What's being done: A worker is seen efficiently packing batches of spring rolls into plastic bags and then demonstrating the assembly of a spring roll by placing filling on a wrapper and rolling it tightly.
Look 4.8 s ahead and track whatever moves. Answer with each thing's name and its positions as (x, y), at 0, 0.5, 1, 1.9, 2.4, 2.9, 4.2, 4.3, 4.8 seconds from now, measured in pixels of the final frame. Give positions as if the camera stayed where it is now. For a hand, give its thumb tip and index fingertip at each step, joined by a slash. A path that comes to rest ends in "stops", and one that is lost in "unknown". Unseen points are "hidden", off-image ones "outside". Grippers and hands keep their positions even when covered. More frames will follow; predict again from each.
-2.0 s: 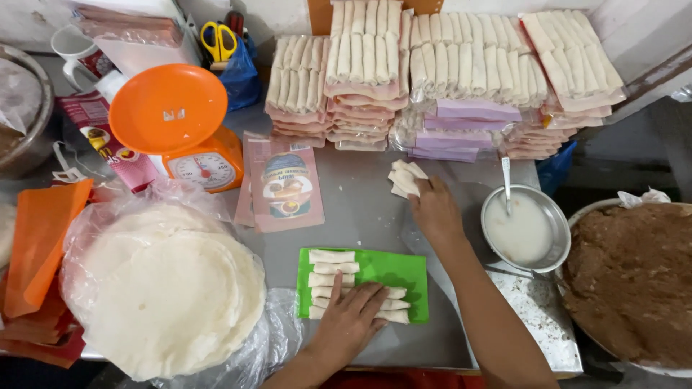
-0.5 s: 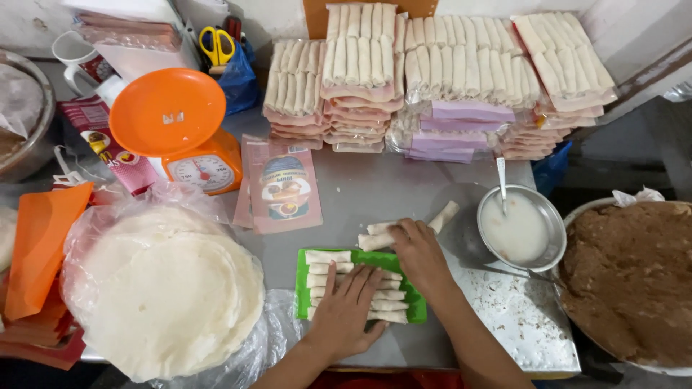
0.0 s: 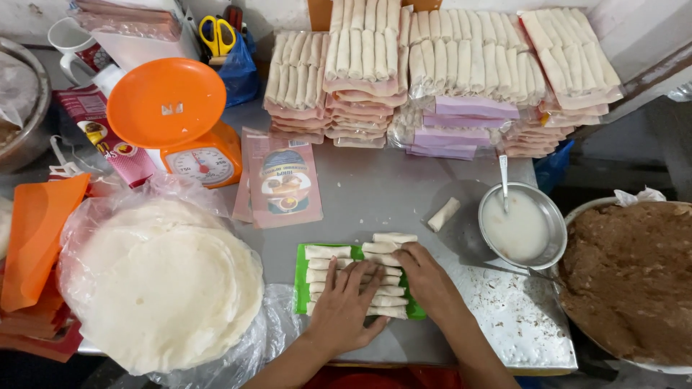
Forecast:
green plastic sheet: (363, 281) (365, 280) (370, 285) (370, 285) (370, 285) (370, 285) (373, 300) (379, 298) (406, 300)
pink printed plastic bag: (284, 185) (284, 185) (284, 185) (284, 185) (290, 183) (356, 300) (278, 234) (275, 235) (304, 246)
batch of spring rolls: (353, 283) (354, 281) (356, 283) (349, 281) (348, 280) (371, 272) (359, 291) (366, 292) (385, 294)
spring roll: (395, 238) (386, 233) (403, 211) stops
spring roll: (381, 247) (377, 243) (392, 219) stops
left hand: (389, 317)/(383, 271) (391, 316)/(383, 267) (341, 285)/(332, 238) (353, 270)/(342, 249) (280, 202)/(284, 196) (339, 303)/(324, 226) (307, 244)/(321, 226) (307, 239)/(317, 226) (330, 254)/(341, 248)
right hand: (416, 268)/(394, 255) (396, 244)/(393, 235) (397, 261)/(395, 234) (354, 276)/(350, 245) (345, 279)/(352, 245) (400, 309)/(391, 306) (368, 337)/(371, 262) (375, 336)/(383, 267) (396, 323)/(400, 279)

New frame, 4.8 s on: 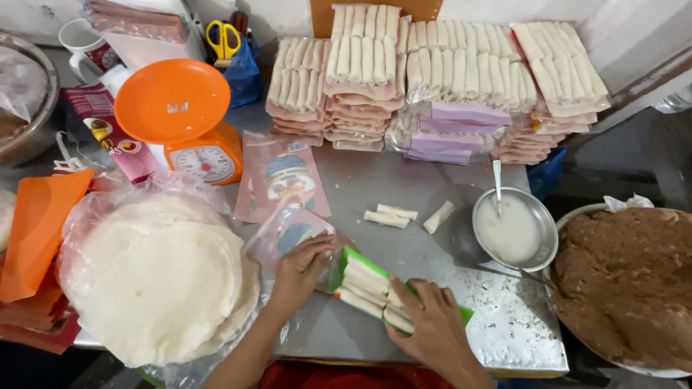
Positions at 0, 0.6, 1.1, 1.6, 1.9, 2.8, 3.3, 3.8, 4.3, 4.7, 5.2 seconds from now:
green plastic sheet: (398, 297) (361, 285) (363, 282) (416, 301) (386, 314) (433, 320) (429, 315) (426, 307) (428, 312) (428, 320) (502, 358)
pink printed plastic bag: (299, 244) (328, 261) (337, 257) (378, 301) (391, 328) (398, 330) (392, 327) (387, 323) (385, 329) (392, 333) (412, 349)
batch of spring rolls: (378, 294) (347, 273) (341, 259) (384, 301) (390, 326) (395, 327) (391, 323) (386, 320) (385, 327) (392, 331) (407, 337)
left hand: (326, 253)/(336, 248) (365, 298)/(375, 297) (359, 286)/(367, 278) (369, 322)/(370, 244) (393, 341)/(399, 310) (405, 343)/(408, 315) (402, 340)/(406, 314) (402, 337)/(404, 316) (405, 349)/(412, 315) (412, 354)/(420, 318) (426, 369)/(433, 332)
right hand: (389, 324)/(393, 279) (363, 332)/(382, 270) (371, 331)/(403, 273) (437, 305)/(421, 296) (395, 314)/(394, 294) (417, 361)/(413, 341) (412, 359)/(395, 328) (409, 351)/(391, 324) (400, 374)/(386, 334) (416, 375)/(416, 352) (669, 360)/(657, 335)

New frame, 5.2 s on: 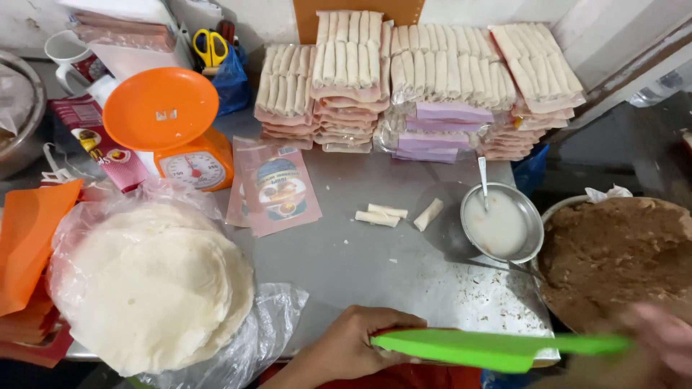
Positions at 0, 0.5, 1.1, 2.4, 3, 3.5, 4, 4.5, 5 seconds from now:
green plastic sheet: (492, 348) (401, 317) (325, 292) (326, 289) (382, 181) (396, 185) stops
pink printed plastic bag: (405, 344) (415, 338) (180, 121) (144, 108) stops
batch of spring rolls: (400, 333) (415, 338) (183, 124) (146, 108) stops
spring roll wrapper: hidden hidden hidden hidden hidden hidden hidden (291, 300) (286, 367)
small bunch of round wrappers: hidden hidden hidden hidden hidden (318, 271) (350, 288) (404, 309) (266, 237)
left hand: (419, 363)/(424, 326) (416, 350)/(422, 327) (118, 111)/(110, 124) (7, 154)/(18, 155) (104, 299)/(78, 300) (307, 281)/(319, 273) (354, 288)/(342, 266) (250, 276)/(246, 282) (290, 354)/(303, 347)

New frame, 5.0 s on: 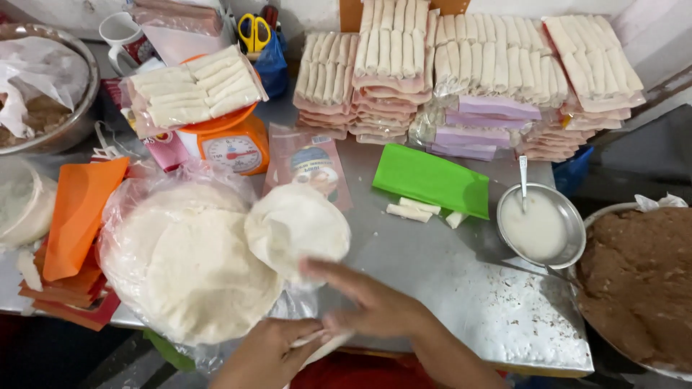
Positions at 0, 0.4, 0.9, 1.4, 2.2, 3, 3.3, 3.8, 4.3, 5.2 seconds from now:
spring roll wrapper: (319, 348) (413, 275) (396, 281) stops
metal fork: (547, 271) (547, 271) (547, 271) (547, 271) hidden (593, 266) (409, 295) (518, 285) (632, 227) hidden
portion of brown filling: hidden hidden hidden hidden hidden (557, 256) (386, 290) (398, 297) stops
left hand: (324, 336)/(335, 331) (387, 266)/(384, 247) (394, 341)/(386, 327) (393, 340)/(390, 328) (392, 336)/(395, 323) (390, 342)/(391, 324) (382, 330)/(389, 324) (378, 330)/(389, 325) (384, 330)/(391, 324) (380, 321)/(392, 316)
right hand: (328, 314)/(313, 261) (489, 255)/(503, 228) (391, 283)/(400, 242) (374, 288)/(377, 252) (652, 300)/(656, 313) (655, 293)/(612, 261) (457, 321)/(420, 296) (547, 307)/(506, 283) (652, 256)/(652, 254) (590, 310)/(568, 292)

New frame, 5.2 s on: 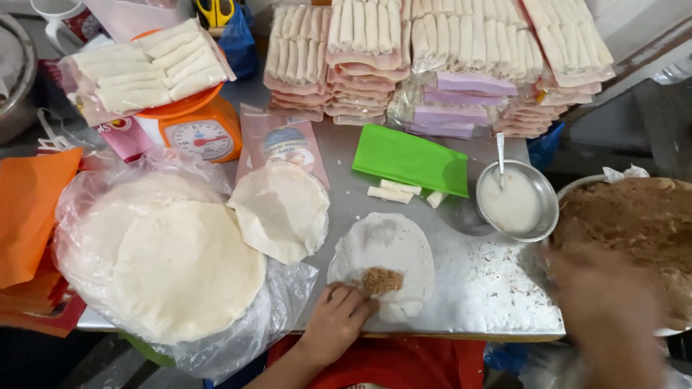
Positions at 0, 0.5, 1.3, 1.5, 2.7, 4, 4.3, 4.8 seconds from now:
pink printed plastic bag: (146, 70) (146, 70) (146, 70) (146, 70) (146, 70) (146, 70) (149, 65) (205, 194)
batch of spring rolls: (149, 69) (149, 69) (149, 69) (149, 69) (149, 69) (149, 69) (151, 65) (214, 198)
spring roll wrapper: (382, 267) (382, 244) (385, 248) (389, 248) (380, 257) (417, 237) stops
left hand: (364, 303)/(376, 298) (383, 264)/(387, 246) (352, 286)/(353, 272) (335, 264)/(351, 255) (368, 271)/(367, 261) (55, 100)/(74, 121) (76, 59)/(105, 93) (153, 146)/(163, 133)
right hand: (562, 279)/(542, 263) (403, 267)/(401, 250) (417, 271)/(411, 253) (436, 279)/(418, 261) (388, 275)/(385, 259) (418, 285)/(436, 256) (425, 286)/(439, 265) (422, 285)/(431, 266)

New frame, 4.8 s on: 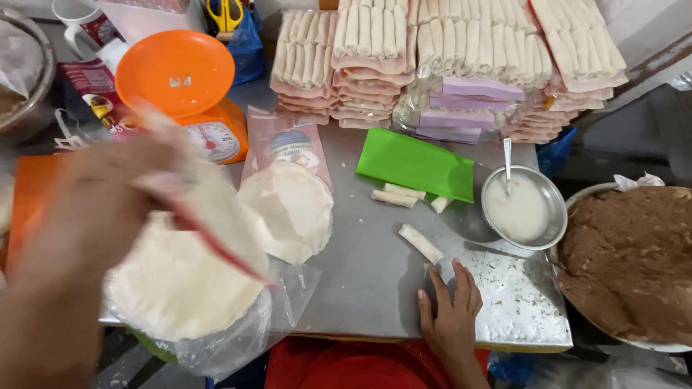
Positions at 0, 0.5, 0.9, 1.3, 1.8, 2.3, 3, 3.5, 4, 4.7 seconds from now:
pink printed plastic bag: (205, 200) (351, 229) (349, 226) (347, 222) (344, 223) (345, 221) (343, 220) (345, 219) (344, 219) (349, 239)
batch of spring rolls: (214, 203) (351, 229) (349, 226) (347, 222) (344, 223) (345, 221) (343, 220) (345, 219) (344, 219) (349, 239)
spring roll wrapper: (421, 243) (421, 243) (421, 243) (421, 243) (421, 243) (397, 284) (371, 238) hidden hidden hidden
spring roll: hidden hidden hidden hidden (396, 270) (402, 154) stops
left hand: (156, 152)/(167, 140) (365, 314)/(364, 285) (358, 278)/(342, 244) (357, 257)/(345, 227) (344, 253)/(344, 222) (345, 254)/(348, 222) (353, 259)/(350, 223) (348, 259)/(340, 231) (335, 276)/(340, 249) (337, 303)/(343, 276)
right hand: (423, 293)/(432, 274) (400, 308)/(399, 293) (370, 276)/(362, 262) (374, 269)/(371, 257) (423, 283)/(419, 280) (398, 302)/(404, 297) (371, 264)/(369, 236) (363, 273)/(360, 228) (350, 264)/(358, 230) (348, 307)/(348, 264)

